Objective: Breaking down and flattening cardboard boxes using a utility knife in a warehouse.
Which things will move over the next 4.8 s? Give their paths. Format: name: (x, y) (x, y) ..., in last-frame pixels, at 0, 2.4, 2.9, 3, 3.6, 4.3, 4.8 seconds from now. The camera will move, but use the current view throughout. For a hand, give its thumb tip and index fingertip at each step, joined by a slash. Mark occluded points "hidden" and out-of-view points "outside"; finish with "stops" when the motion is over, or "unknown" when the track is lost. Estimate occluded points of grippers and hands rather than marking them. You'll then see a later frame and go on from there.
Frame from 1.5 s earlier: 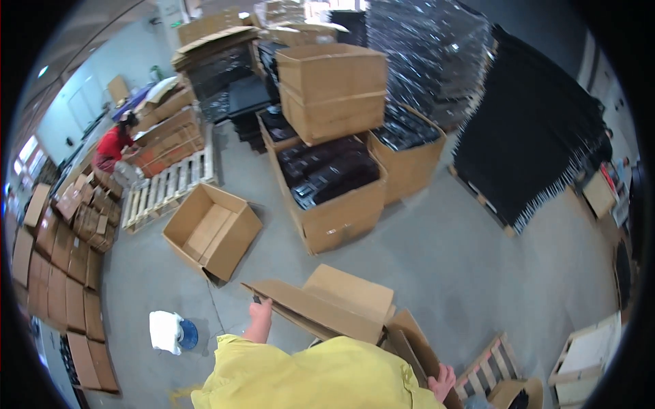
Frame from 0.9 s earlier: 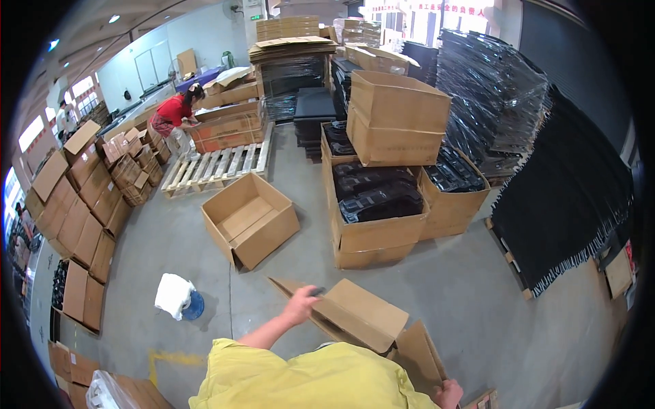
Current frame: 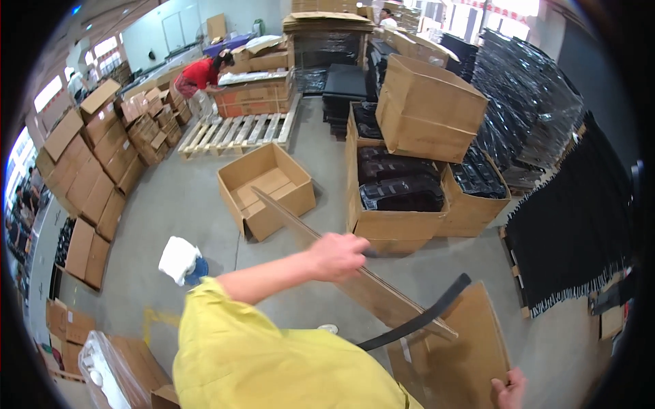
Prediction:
flattened cardboard box: (409, 317) hidden hidden hidden outside (316, 12) (313, 14)
black utility knife: (367, 253) hidden hidden hidden outside (300, 14) (311, 12)

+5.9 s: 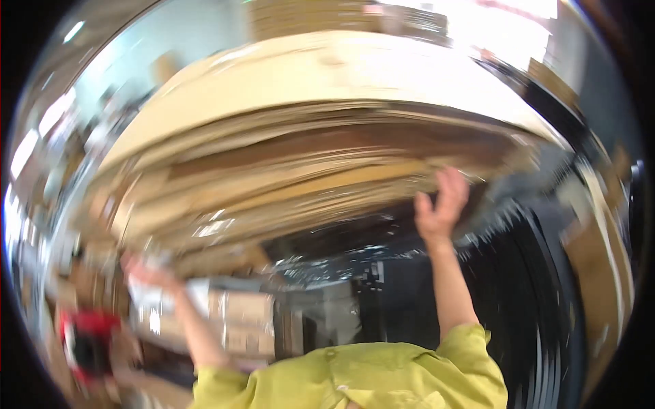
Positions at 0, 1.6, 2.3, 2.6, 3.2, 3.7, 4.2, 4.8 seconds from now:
flattened cardboard box: (327, 74) (446, 47) (361, 49) (599, 215) (599, 215) (599, 215) hidden hidden
black utility knife: hidden (171, 99) (217, 96) (161, 88) outside hidden hidden outside
left hand: (143, 256)/(136, 248) (183, 146)/(176, 106) (225, 147)/(227, 99) (196, 115)/(184, 86) outside outside outside outside
right hand: (424, 193)/(440, 172) (459, 120)/(463, 95) (503, 125)/(500, 101) (468, 192)/(475, 177) outside unknown

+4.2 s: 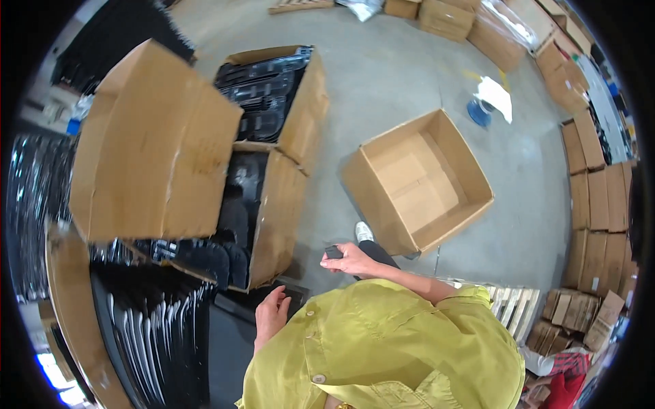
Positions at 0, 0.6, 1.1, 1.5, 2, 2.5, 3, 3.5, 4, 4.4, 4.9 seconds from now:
black utility knife: (334, 253) (384, 213) (430, 159) (450, 156) (501, 293) (414, 395) (463, 357) (486, 343) (497, 338) (499, 339) (468, 332)
square brown cardboard box: (418, 184) (414, 187) (427, 166) (397, 148) (466, 209) (463, 310) (455, 314) stops
left hand: (288, 301)/(283, 289) (282, 266)/(280, 266) (301, 233)/(298, 227) (346, 151)/(346, 155) (462, 180)/(464, 176) (435, 311)/(448, 308) (461, 253)/(465, 254) (496, 253)/(499, 253) (490, 281)/(502, 281) (491, 281)/(499, 282) (490, 278)/(500, 276)
right hand: (325, 267)/(329, 265) (381, 218)/(389, 211) (424, 160)/(428, 163) (440, 151)/(445, 155) (502, 277)/(500, 282) (421, 388)/(411, 389) (464, 357)/(459, 353) (488, 344)/(482, 343) (497, 337)/(496, 341) (498, 339)/(496, 340) (466, 332)/(465, 334)

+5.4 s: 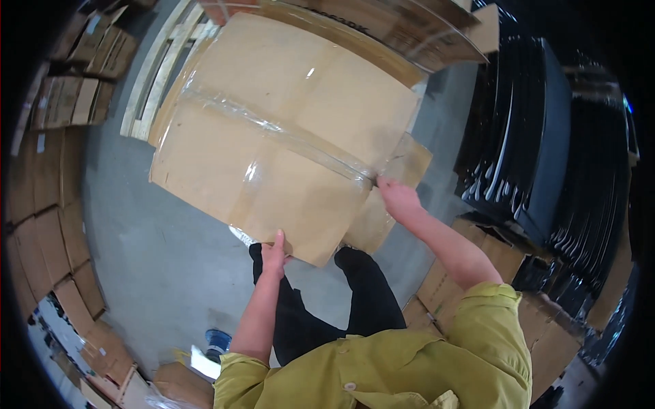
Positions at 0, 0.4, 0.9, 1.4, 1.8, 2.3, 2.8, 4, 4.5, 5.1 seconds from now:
black utility knife: (376, 181) (397, 172) (389, 170) (351, 278) (264, 215) (174, 83) (205, 68) (145, 189) (201, 163) (181, 258)
square brown cardboard box: (287, 138) (292, 148) (290, 149) (282, 141) (249, 131) (274, 123) (277, 122) (275, 128) (278, 129) (270, 144)
left hand: (281, 232)/(276, 234) (276, 232)/(273, 238) (274, 233)/(273, 238) (276, 231)/(274, 237) (266, 225)/(284, 231) (177, 89)/(173, 87) (208, 72)/(202, 68) (156, 183)/(153, 187) (216, 163)/(212, 155) (188, 264)/(178, 261)
right hand: (386, 196)/(383, 187) (398, 175)/(394, 171) (390, 172)/(387, 166) (363, 271)/(358, 267) (269, 237)/(271, 208) (272, 256)/(275, 248) (280, 246)/(273, 247) (287, 143)/(302, 137) (283, 149)/(299, 136) (261, 165)/(271, 162)

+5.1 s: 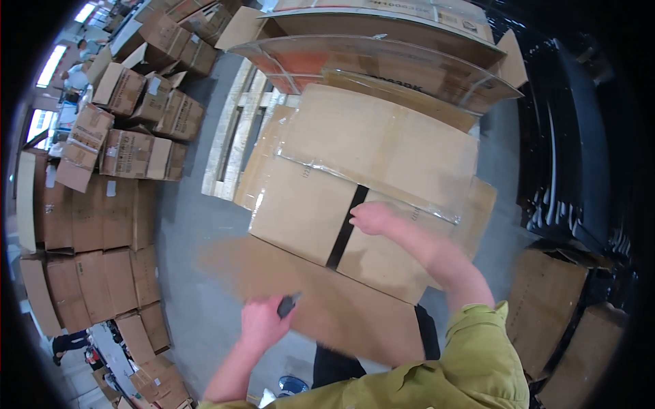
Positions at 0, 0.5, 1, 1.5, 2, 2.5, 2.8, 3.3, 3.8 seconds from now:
black utility knife: (288, 305) (280, 268) (343, 209) (286, 210) (183, 311) (265, 311) hidden hidden hidden
square brown cardboard box: (358, 204) (365, 201) (403, 212) (407, 243) (389, 313) (383, 336) (395, 334) (420, 309) (451, 316)
left hand: (295, 309)/(284, 308) (291, 275)/(281, 272) (337, 219)/(332, 208) (271, 225)/(269, 217) (196, 314)/(194, 308) (255, 296)/(257, 295) (281, 278)/(288, 285) (304, 275)/(307, 262) (303, 318)/(303, 298)
right hand: (351, 224)/(358, 220) (375, 274)/(388, 268) (500, 277)/(507, 258) (559, 275)/(559, 259) (542, 395)/(551, 381) outside/(466, 406) outside/(466, 403) (483, 388)/(483, 380) (513, 392)/(526, 363)

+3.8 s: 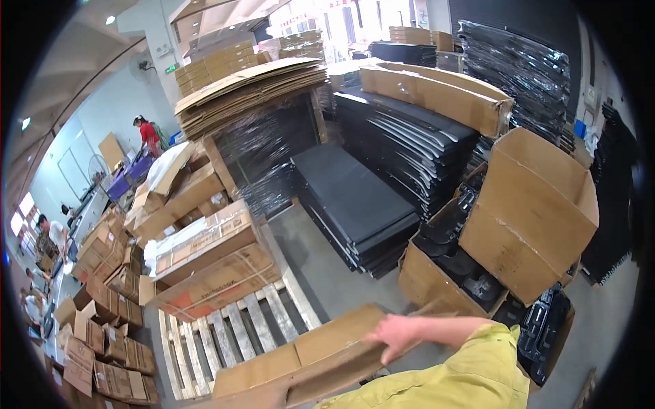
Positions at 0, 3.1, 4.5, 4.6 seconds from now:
black utility knife: hidden (175, 36) (276, 96) (281, 97)
square brown cardboard box: (307, 363) (207, 34) (270, 63) (270, 63)
left hand: (224, 398)/(225, 394) (168, 34)/(171, 32) (280, 97)/(283, 94) (286, 99)/(291, 95)
right hand: (384, 360)/(368, 340) (283, 16)/(284, 12) (279, 99)/(279, 96) (281, 99)/(282, 97)

